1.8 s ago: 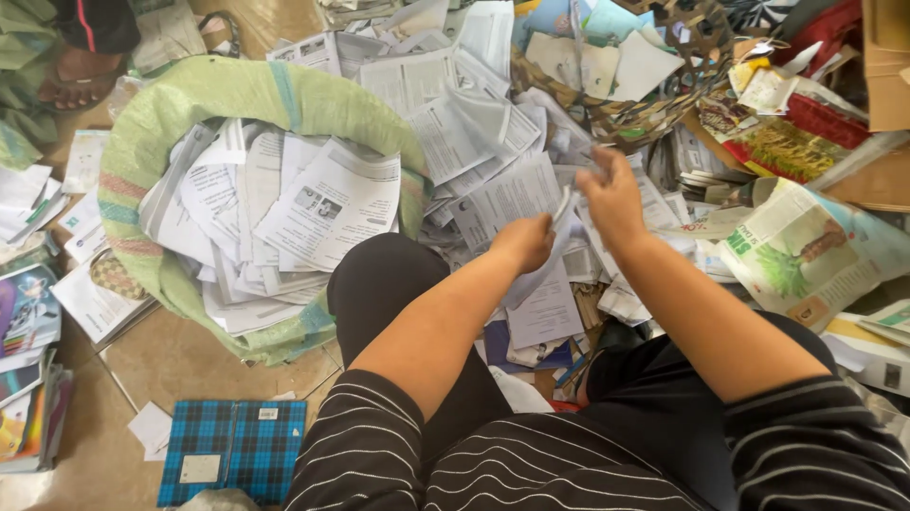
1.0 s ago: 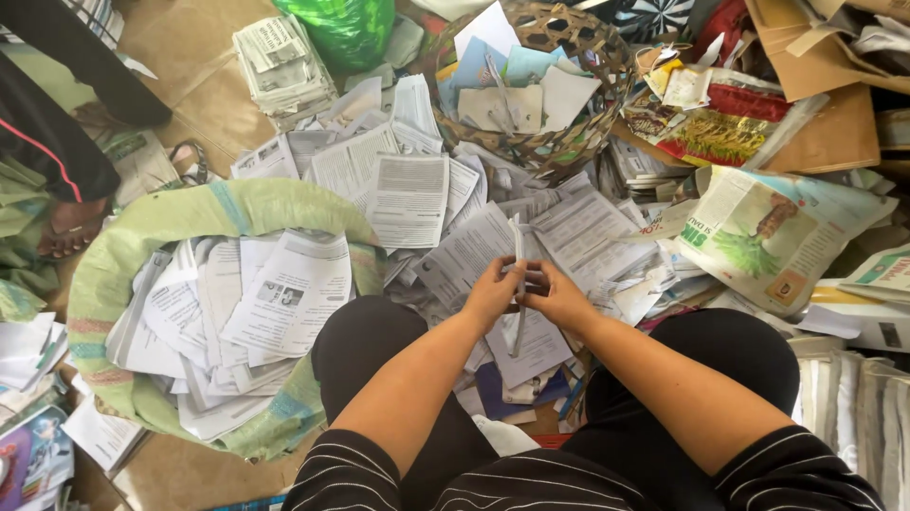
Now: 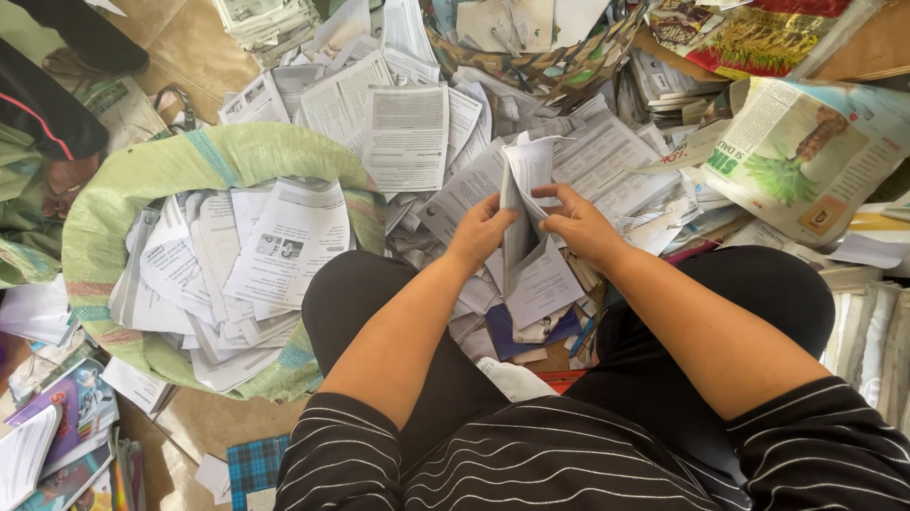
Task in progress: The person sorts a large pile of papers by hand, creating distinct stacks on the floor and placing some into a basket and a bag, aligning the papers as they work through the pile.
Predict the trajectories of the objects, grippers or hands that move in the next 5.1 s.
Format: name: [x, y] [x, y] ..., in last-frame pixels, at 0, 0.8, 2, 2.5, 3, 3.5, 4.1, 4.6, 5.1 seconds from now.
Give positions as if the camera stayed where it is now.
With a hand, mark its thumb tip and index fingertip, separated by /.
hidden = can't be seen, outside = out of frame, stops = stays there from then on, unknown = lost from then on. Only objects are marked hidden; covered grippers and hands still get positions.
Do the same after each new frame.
printed paper booklet: [520, 213] [527, 235] [531, 254] [515, 228] [483, 211] [487, 205] [503, 217] stops
printed pages with shaded text block: hidden hidden hidden [585, 228] [554, 184] [567, 174] [610, 192] [619, 198] [625, 186]
left hand: [517, 214]/[525, 201] [517, 235]/[512, 223] [536, 236]/[531, 229] [513, 209]/[507, 198] [466, 178]/[455, 169] [467, 176]/[461, 171] [482, 193]/[478, 181] [487, 203]/[477, 205] [482, 207]/[480, 203]
right hand: [543, 228]/[531, 193] [534, 217]/[548, 196] [564, 187]/[569, 188] [560, 201]/[574, 176] [590, 183]/[600, 173] [622, 145]/[617, 146] [670, 108]/[665, 110] [675, 112]/[677, 111] [673, 99]/[672, 102]

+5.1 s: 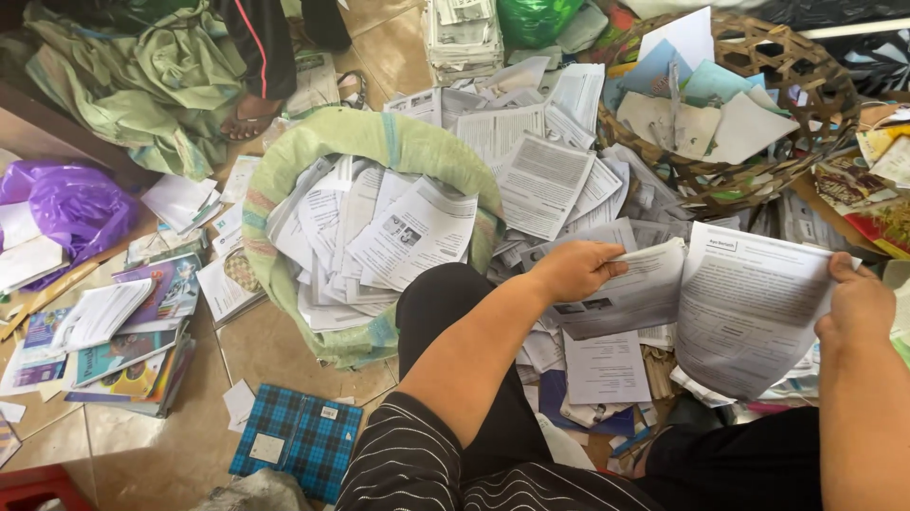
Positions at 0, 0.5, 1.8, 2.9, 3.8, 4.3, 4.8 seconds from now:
printed paper booklet: [628, 290] [628, 285] [585, 271] [633, 283] [650, 270] [573, 243] [602, 358]
printed pages with shaded text block: [751, 309] [747, 302] [625, 271] [775, 253] [900, 267] outside [656, 223]
left hand: [626, 268]/[621, 264] [624, 265]/[621, 254] [574, 230]/[570, 230] [616, 247]/[617, 241] [592, 227]/[601, 222] [539, 214]/[539, 209] [614, 310]/[608, 302]
right hand: [842, 250]/[837, 253] [839, 249]/[836, 264] [613, 341]/[647, 267] [842, 265]/[836, 260] outside outside [693, 246]/[690, 240]

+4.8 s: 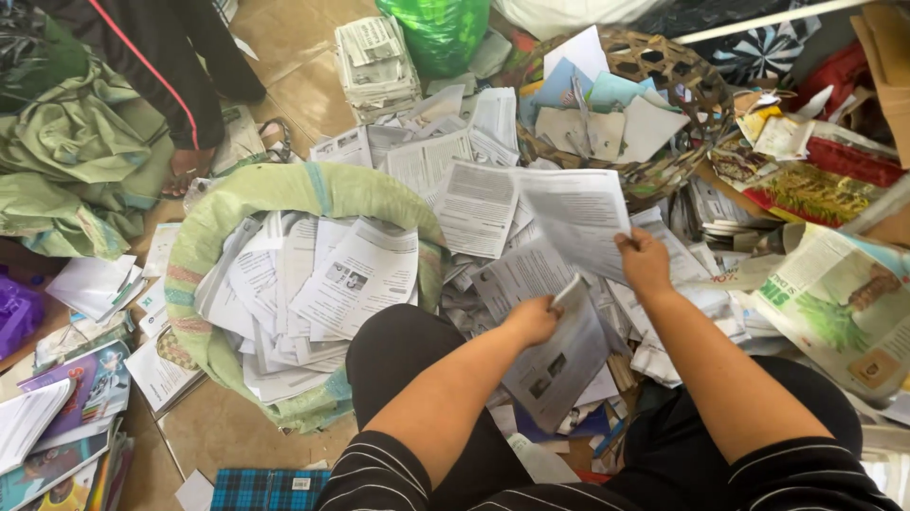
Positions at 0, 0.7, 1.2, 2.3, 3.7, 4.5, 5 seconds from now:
printed paper booklet: [560, 355] [557, 349] [566, 305] [573, 286] [573, 288] [573, 291] [566, 304]
printed pages with shaded text block: [580, 220] [482, 193] [467, 215] stops
left hand: [561, 308]/[555, 301] [563, 308]/[556, 298] [565, 277]/[560, 278] [573, 284]/[572, 267] [573, 285]/[575, 270] [573, 287]/[574, 269] [553, 299]/[545, 266]
right hand: [616, 236]/[613, 230] [533, 190]/[546, 177] [576, 309]/[585, 280] [580, 307]/[577, 272] [583, 305]/[578, 272] [586, 304]/[578, 274] [577, 307]/[567, 282]

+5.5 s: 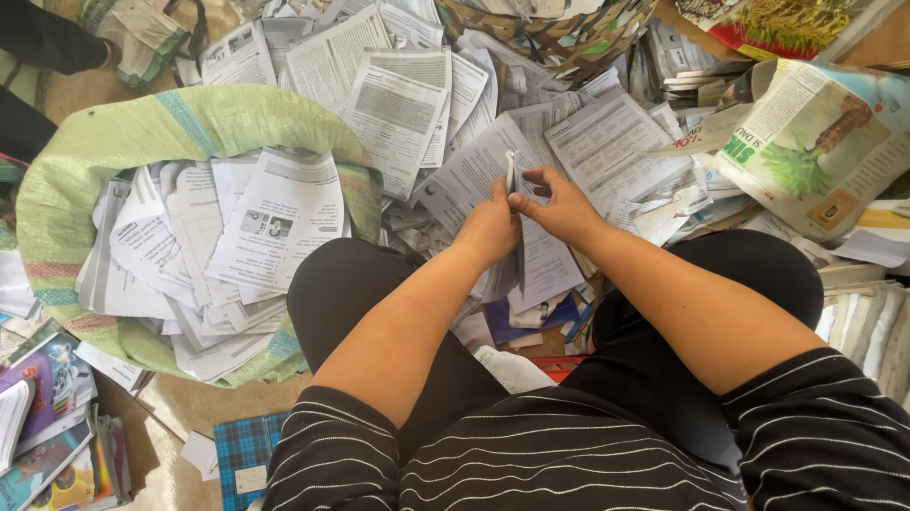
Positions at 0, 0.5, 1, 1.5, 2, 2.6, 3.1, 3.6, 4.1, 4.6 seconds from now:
printed paper booklet: [513, 220] [531, 220] [541, 212] [557, 214] [553, 193] [530, 161] [526, 155] [547, 147] [552, 162] [594, 176]
left hand: [512, 216]/[499, 177] [518, 228]/[510, 184] [513, 227]/[516, 199] [527, 190]/[517, 186] [481, 166]/[470, 150] [462, 143]/[448, 133] [459, 140]/[458, 138] [483, 158]/[480, 157] [483, 155]/[482, 152] [515, 200]/[506, 190]
right hand: [512, 201]/[525, 174] [534, 192]/[537, 165] [550, 183]/[548, 179] [554, 176]/[556, 171] [638, 118]/[643, 116] [592, 154]/[601, 138] [577, 165]/[593, 142] [584, 162]/[590, 130] [604, 133]/[607, 127] [668, 107]/[671, 89]

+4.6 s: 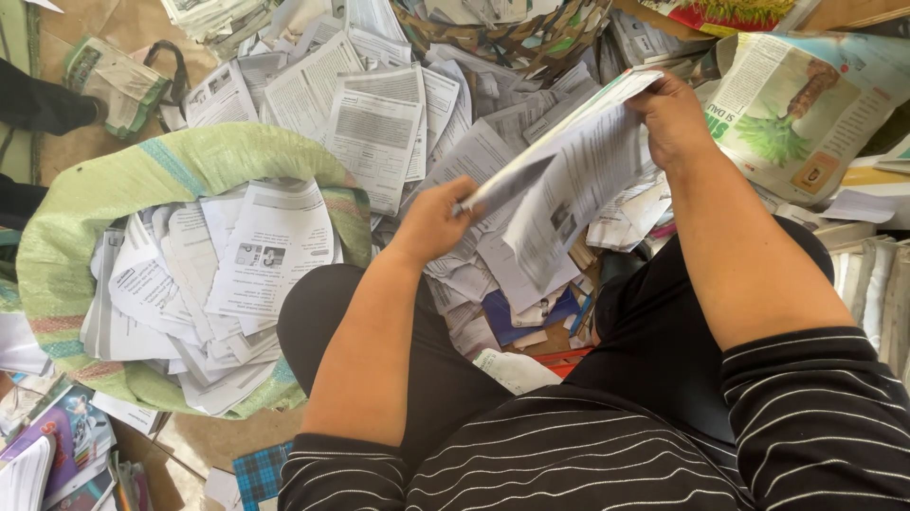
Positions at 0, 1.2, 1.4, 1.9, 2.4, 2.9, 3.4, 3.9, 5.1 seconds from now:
printed paper booklet: [562, 170] [480, 238] [480, 237] [495, 227] [472, 261] [474, 260] [471, 254] [469, 261] [514, 153]
printed pages with two photos: hidden hidden hidden hidden hidden hidden [564, 268] [552, 300] [553, 273]
left hand: [485, 204]/[475, 195] [503, 180]/[491, 180] [501, 174]/[489, 178] [430, 146]/[438, 162] [472, 169]/[465, 180] [483, 174]/[472, 191] [481, 173]/[466, 199] [506, 191]/[490, 187] [470, 212]/[487, 173]
right hand: [627, 94]/[627, 76] [534, 177]/[513, 169] [529, 176]/[513, 171] [504, 180]/[513, 180] [504, 241]/[484, 200] [504, 241]/[493, 226] [498, 255]/[492, 244] [502, 261]/[491, 245] [523, 211]/[514, 195]

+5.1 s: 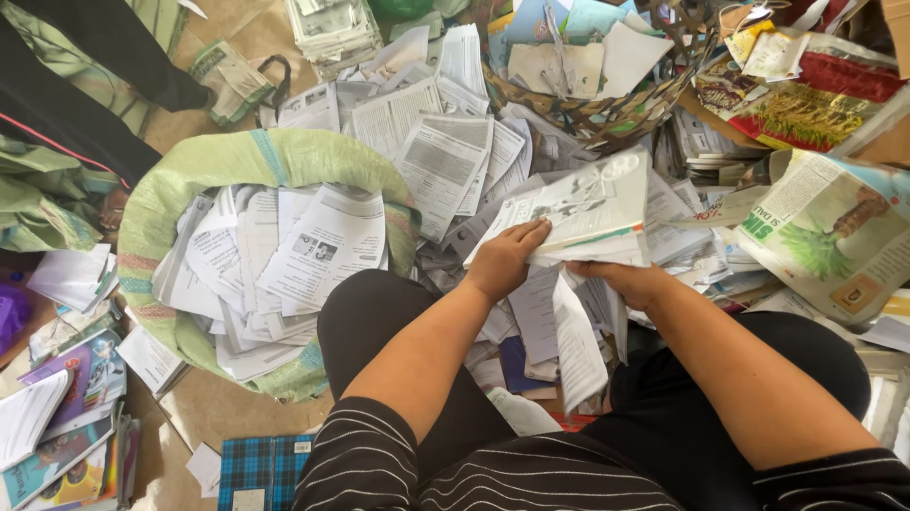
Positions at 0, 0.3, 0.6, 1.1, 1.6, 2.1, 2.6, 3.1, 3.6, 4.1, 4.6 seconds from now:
printed paper booklet: [576, 213] [575, 225] [563, 234] [570, 285] [557, 222] [564, 202] [521, 212] [539, 190] [568, 196] stops
printed pages with two photos: [583, 334] [607, 342] [699, 252] [544, 163] [401, 123] stops
left hand: [524, 256]/[549, 225] [520, 256]/[545, 228] [512, 259]/[528, 242] [519, 294]/[533, 282] [525, 244]/[529, 236] [527, 218]/[538, 208] [506, 182]/[514, 178] [586, 206]/[564, 182] [556, 192]/[565, 190] [557, 190]/[572, 185] [578, 200]/[572, 185]
right hand: [573, 266]/[566, 250] [592, 269]/[583, 262] [697, 197]/[674, 196] [584, 150]/[574, 154] [591, 98]/[607, 81] [630, 197]/[626, 196] [559, 282]/[575, 212] [588, 209]/[575, 202] [568, 224]/[574, 190] [575, 226]/[573, 190] [585, 227]/[582, 190]

